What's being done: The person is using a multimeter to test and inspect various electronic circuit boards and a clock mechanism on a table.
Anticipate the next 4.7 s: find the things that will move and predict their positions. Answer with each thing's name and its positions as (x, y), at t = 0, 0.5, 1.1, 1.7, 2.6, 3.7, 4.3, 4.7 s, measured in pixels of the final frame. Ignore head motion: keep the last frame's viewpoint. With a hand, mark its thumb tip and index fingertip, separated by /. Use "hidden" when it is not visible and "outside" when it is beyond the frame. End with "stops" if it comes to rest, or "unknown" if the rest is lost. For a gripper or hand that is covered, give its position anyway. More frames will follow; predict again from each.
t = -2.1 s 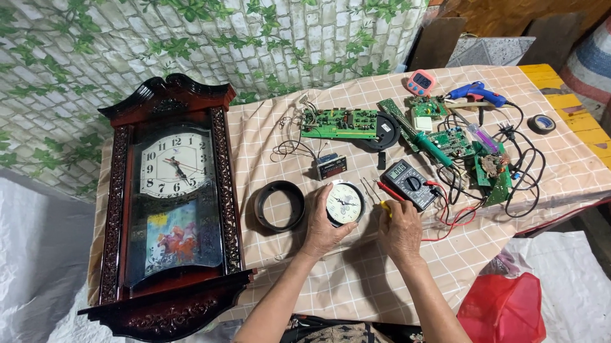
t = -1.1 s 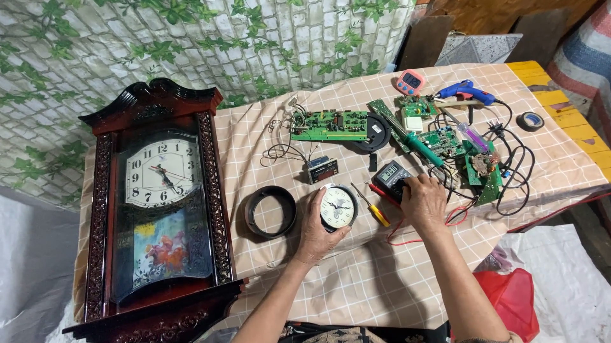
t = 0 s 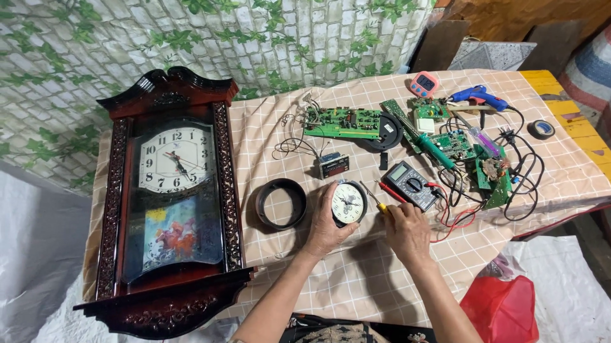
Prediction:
yellow-handled screwdriver: (381, 205) (381, 223) (375, 219) (373, 219) (366, 215) (365, 212) stops
left hand: (358, 225)/(336, 181) (354, 225)/(336, 185) (354, 225)/(338, 185) (354, 225)/(338, 185) (356, 228)/(338, 183) (358, 227)/(344, 198) stops
right hand: (386, 217)/(388, 210) (391, 230)/(388, 218) (386, 227)/(381, 214) (384, 226)/(380, 215) (375, 220)/(375, 215) (372, 217)/(372, 212) (377, 217)/(375, 204) (373, 213)/(384, 213)

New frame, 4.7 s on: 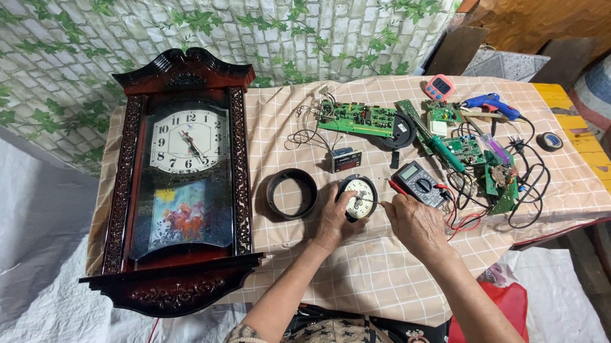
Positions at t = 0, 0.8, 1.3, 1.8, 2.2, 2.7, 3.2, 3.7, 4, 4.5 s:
right hand: (385, 208)/(396, 209) (389, 208)/(400, 208) (386, 209)/(393, 206) (389, 209)/(390, 201) (390, 208)/(399, 208) (386, 207)/(395, 207) (391, 209)/(392, 202) (389, 213)/(390, 201) (386, 209)/(389, 205) (389, 209)/(389, 199)

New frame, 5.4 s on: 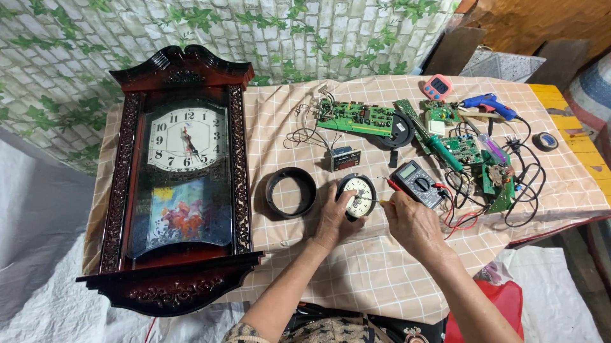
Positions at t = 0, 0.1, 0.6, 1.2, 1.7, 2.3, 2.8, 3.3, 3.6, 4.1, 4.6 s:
yellow-handled screwdriver: (381, 202) (381, 201) (383, 200) (386, 199) (387, 201) (395, 203) (388, 199) (386, 199) (391, 199) (385, 198) (390, 196)
right hand: (386, 206)/(396, 207) (386, 205)/(399, 210) (387, 207)/(394, 204) (389, 206)/(392, 200) (390, 209)/(389, 197) (393, 209)/(396, 195) (390, 202)/(398, 201) (386, 206)/(393, 199) stops

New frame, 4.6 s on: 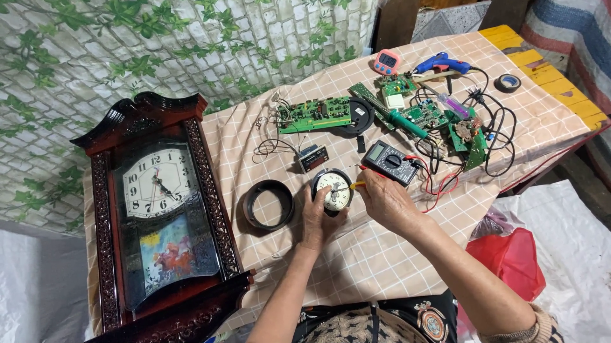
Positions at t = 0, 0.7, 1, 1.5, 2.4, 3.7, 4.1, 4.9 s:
right hand: (358, 190)/(360, 183) (357, 190)/(358, 185) (357, 186)/(363, 183) (359, 189)/(365, 187) (362, 189)/(372, 192) (355, 191)/(360, 187) (353, 193)/(350, 185) (357, 194)/(355, 185)

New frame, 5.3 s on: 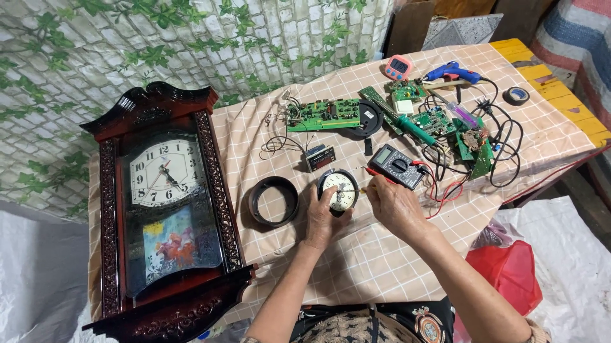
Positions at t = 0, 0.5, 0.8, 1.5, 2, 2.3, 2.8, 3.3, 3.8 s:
small round clock with cream dial: (338, 191) (337, 191) (338, 192) (349, 192) stops
yellow-handled screwdriver: (364, 190) (361, 190) (367, 195) (389, 207) (382, 207) (380, 207) (378, 205) (376, 202) (370, 195)
left hand: (353, 211)/(337, 186) (353, 210)/(337, 186) (353, 211)/(337, 186) (359, 215)/(347, 186) (356, 216)/(341, 169) (355, 216)/(346, 181) (356, 214)/(346, 187) (356, 213)/(349, 187) (358, 214)/(352, 188)
right hand: (368, 192)/(372, 188) (363, 191)/(372, 194) (367, 199)/(367, 191) (398, 217)/(393, 201) (388, 217)/(385, 207) (385, 217)/(382, 206) (384, 215)/(381, 204) (381, 211)/(378, 202) (372, 200)/(379, 202)

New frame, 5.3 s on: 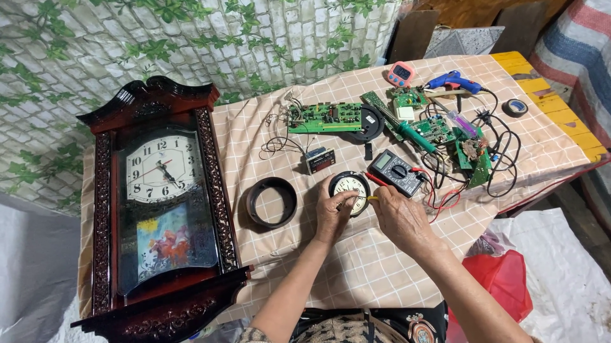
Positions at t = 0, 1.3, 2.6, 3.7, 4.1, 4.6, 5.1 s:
left hand: (356, 197)/(358, 191) (358, 198)/(357, 194) (346, 197)/(345, 182) (345, 197)/(321, 164) stops

